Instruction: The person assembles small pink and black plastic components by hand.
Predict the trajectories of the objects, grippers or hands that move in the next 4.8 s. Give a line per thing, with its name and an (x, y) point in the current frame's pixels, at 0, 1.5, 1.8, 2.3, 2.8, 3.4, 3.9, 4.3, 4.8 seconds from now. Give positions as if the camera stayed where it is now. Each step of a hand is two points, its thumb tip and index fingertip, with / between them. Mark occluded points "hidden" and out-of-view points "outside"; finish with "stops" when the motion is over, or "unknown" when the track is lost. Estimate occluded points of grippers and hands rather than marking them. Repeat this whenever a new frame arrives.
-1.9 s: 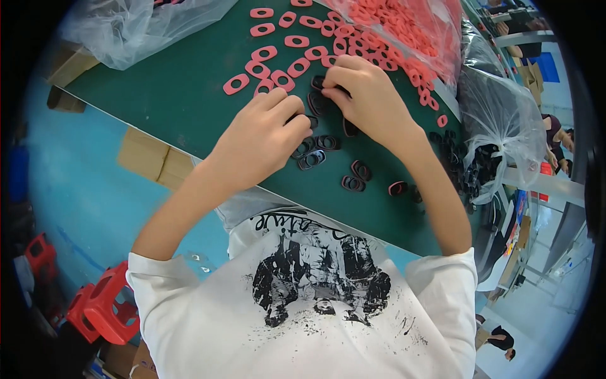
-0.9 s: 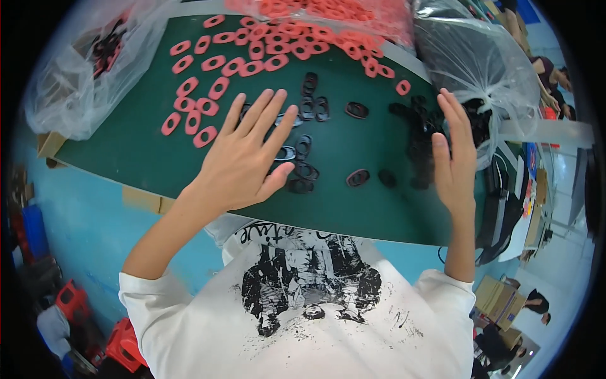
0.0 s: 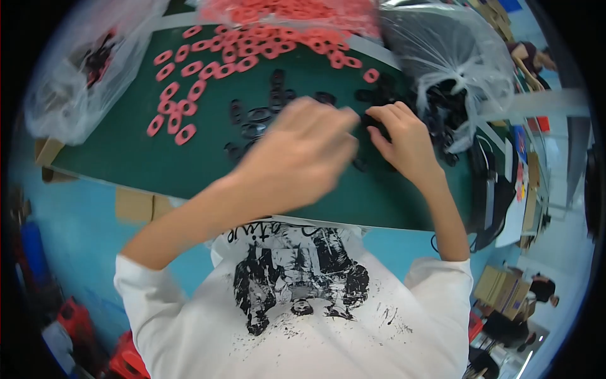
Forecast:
black oval plastic piece: hidden (324, 98) (201, 91) (198, 105) (198, 102) (202, 105) (206, 110) (214, 103) (214, 103)
black oval plastic piece: hidden (194, 130) (206, 135) (199, 146) (183, 144) (200, 144) (201, 146) (225, 144) hidden
left hand: (326, 168)/(344, 140) (197, 142)/(192, 136) (203, 147)/(197, 142) (206, 155)/(192, 143) (186, 153)/(177, 140) (206, 156)/(190, 148) (208, 154)/(193, 146) (231, 149)/(222, 137) (233, 134)/(226, 116)
right hand: (378, 128)/(373, 115) (342, 108)/(326, 86) (208, 101)/(201, 83) (203, 115)/(201, 99) (205, 108)/(204, 96) (208, 112)/(212, 100) (214, 115)/(212, 101) (306, 60)/(288, 29) (370, 105)/(367, 93)

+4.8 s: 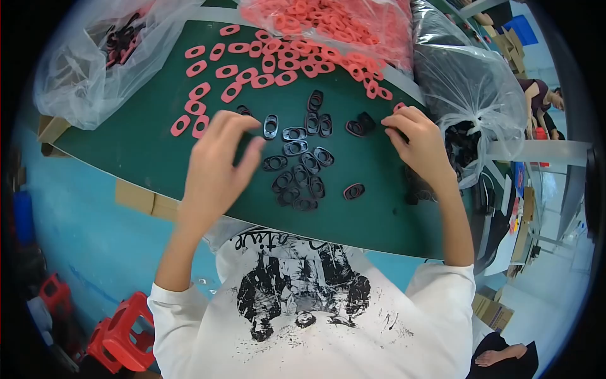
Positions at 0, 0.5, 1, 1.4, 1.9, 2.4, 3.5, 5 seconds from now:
pink oval plastic ring: (400, 108) (400, 108) (400, 108) (393, 109) (380, 124) (380, 124) (380, 124) hidden
left hand: (260, 147)/(256, 129) (256, 142)/(262, 130) (284, 119)/(291, 106) (365, 96)/(374, 81) (343, 107)/(347, 100) (376, 94)/(377, 89) (361, 152)/(371, 142) (354, 149)/(364, 139)
right hand: (388, 134)/(388, 123) (373, 151)/(367, 135) (388, 152)/(384, 136) (400, 116)/(400, 104) (384, 142)/(387, 136) (381, 161)/(385, 146) (399, 154)/(406, 147) (401, 133)/(402, 112)

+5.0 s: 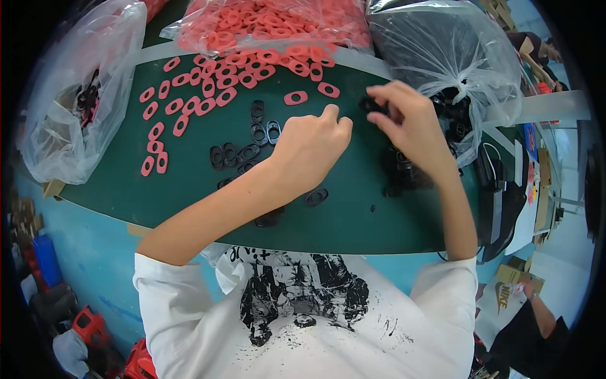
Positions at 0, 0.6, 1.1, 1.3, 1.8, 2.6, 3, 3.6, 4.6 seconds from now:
black oval plastic piece: (371, 105) (330, 84) (338, 92) stops
left hand: (322, 147)/(329, 134) (324, 152)/(331, 134) (321, 149)/(329, 135) (318, 148)/(328, 134) (356, 118)/(357, 104) (292, 86)/(290, 77) (300, 98)/(293, 89) (278, 91)/(279, 78) (276, 91)/(278, 82)
right hand: (371, 119)/(366, 95) (331, 95)/(335, 82) (379, 70)/(378, 60) (385, 97)/(384, 85) (381, 98)/(376, 85) (362, 100)/(361, 90) (328, 91)/(330, 81) (325, 102)/(331, 91) (348, 181)/(363, 160)

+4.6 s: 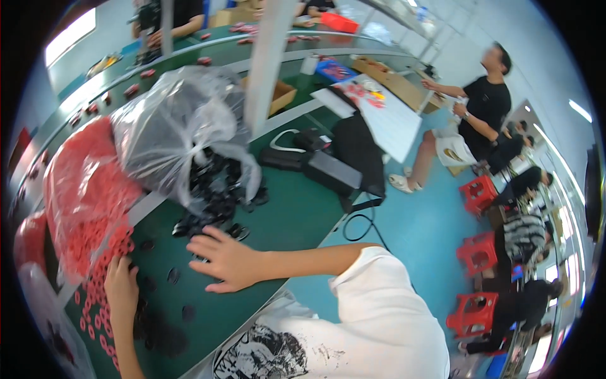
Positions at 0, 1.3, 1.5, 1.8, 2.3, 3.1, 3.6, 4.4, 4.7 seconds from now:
handful of black plastic pieces: hidden (269, 216) (263, 233) (266, 221) (227, 212) hidden hidden hidden hidden
left hand: (130, 272)/(126, 267) (237, 256)/(209, 219) (238, 256)/(217, 231) (246, 253)/(228, 244) (228, 230)/(218, 227) (206, 318)/(166, 301) (185, 308)/(143, 280) (127, 316)/(121, 307) (145, 286)/(139, 286)
right hand: (207, 284)/(197, 265) (265, 190)/(259, 192) (262, 202)/(254, 202) (265, 192)/(252, 196) (218, 189)/(208, 190) (207, 217)/(200, 213) (201, 311)/(195, 308) (174, 255)/(170, 256) (181, 262)/(176, 249)

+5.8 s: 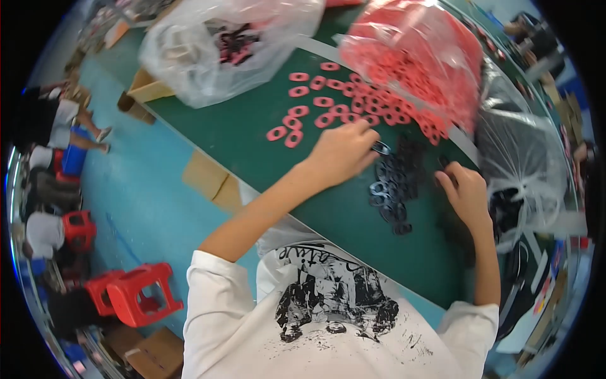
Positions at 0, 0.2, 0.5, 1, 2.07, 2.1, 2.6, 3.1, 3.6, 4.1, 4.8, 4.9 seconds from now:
black oval plastic piece: hidden hidden hidden hidden hidden hidden (326, 195) (305, 183) (303, 149) (310, 140) (315, 167) (313, 166)
black oval plastic piece: hidden hidden hidden (449, 240) (448, 245) (449, 245) (411, 252) (341, 206) (339, 214) (346, 198) (335, 158) (335, 158)
left hand: (377, 158)/(373, 147) (381, 166)/(378, 140) (400, 225)/(415, 166) (410, 210)/(431, 170) (427, 228)/(435, 218) (428, 227)/(436, 217) (327, 207)/(331, 188) (309, 196)/(308, 177) (311, 157)/(299, 145) (311, 147)/(304, 137) (318, 178)/(310, 161) (319, 176)/(309, 160)
right hand: (439, 175)/(451, 178) (449, 183)/(458, 185) (464, 211)/(467, 213) (455, 244)/(463, 236) (442, 252)/(453, 239) (441, 252)/(452, 239) (403, 258)/(412, 243) (342, 224)/(352, 204) (333, 221)/(341, 204) (348, 205)/(349, 193) (341, 158)/(342, 143) (343, 161)/(341, 143)

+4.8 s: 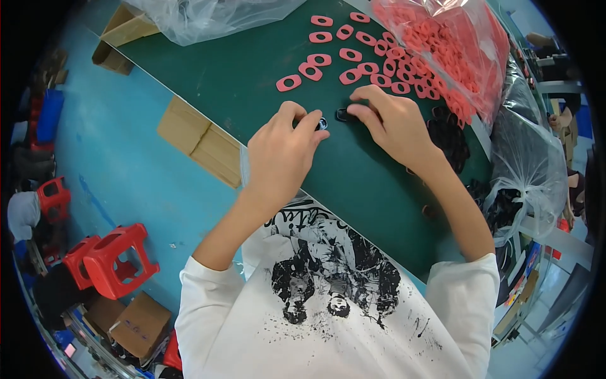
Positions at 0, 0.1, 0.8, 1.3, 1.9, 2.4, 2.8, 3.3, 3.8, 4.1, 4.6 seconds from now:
black oval plastic piece: (321, 123) (318, 122) (321, 118) (319, 107) (319, 105) (322, 108) (310, 109) stops
black oval plastic piece: (345, 115) (345, 115) (348, 82) stops
black oval plastic piece: hidden hidden hidden hidden (372, 114) hidden hidden hidden hidden (512, 225) (483, 74)
left hand: (322, 136)/(315, 115) (323, 134)/(314, 114) (322, 132)/(316, 115) (321, 117)/(314, 105) (321, 113)/(315, 99) (320, 122)/(320, 99) (357, 234)/(376, 222) (458, 232)/(485, 212) (477, 205)/(480, 197) (499, 192)/(500, 181) (416, 61)/(427, 77)
right hand: (351, 117)/(355, 99) (353, 119)/(354, 99) (353, 88)/(347, 74) (355, 84)/(349, 70) (381, 123)/(338, 96) (381, 109)/(364, 109) (421, 205)/(423, 181) (342, 268)/(336, 256) (374, 249)/(369, 244) (509, 233)/(521, 202) (493, 78)/(482, 49)

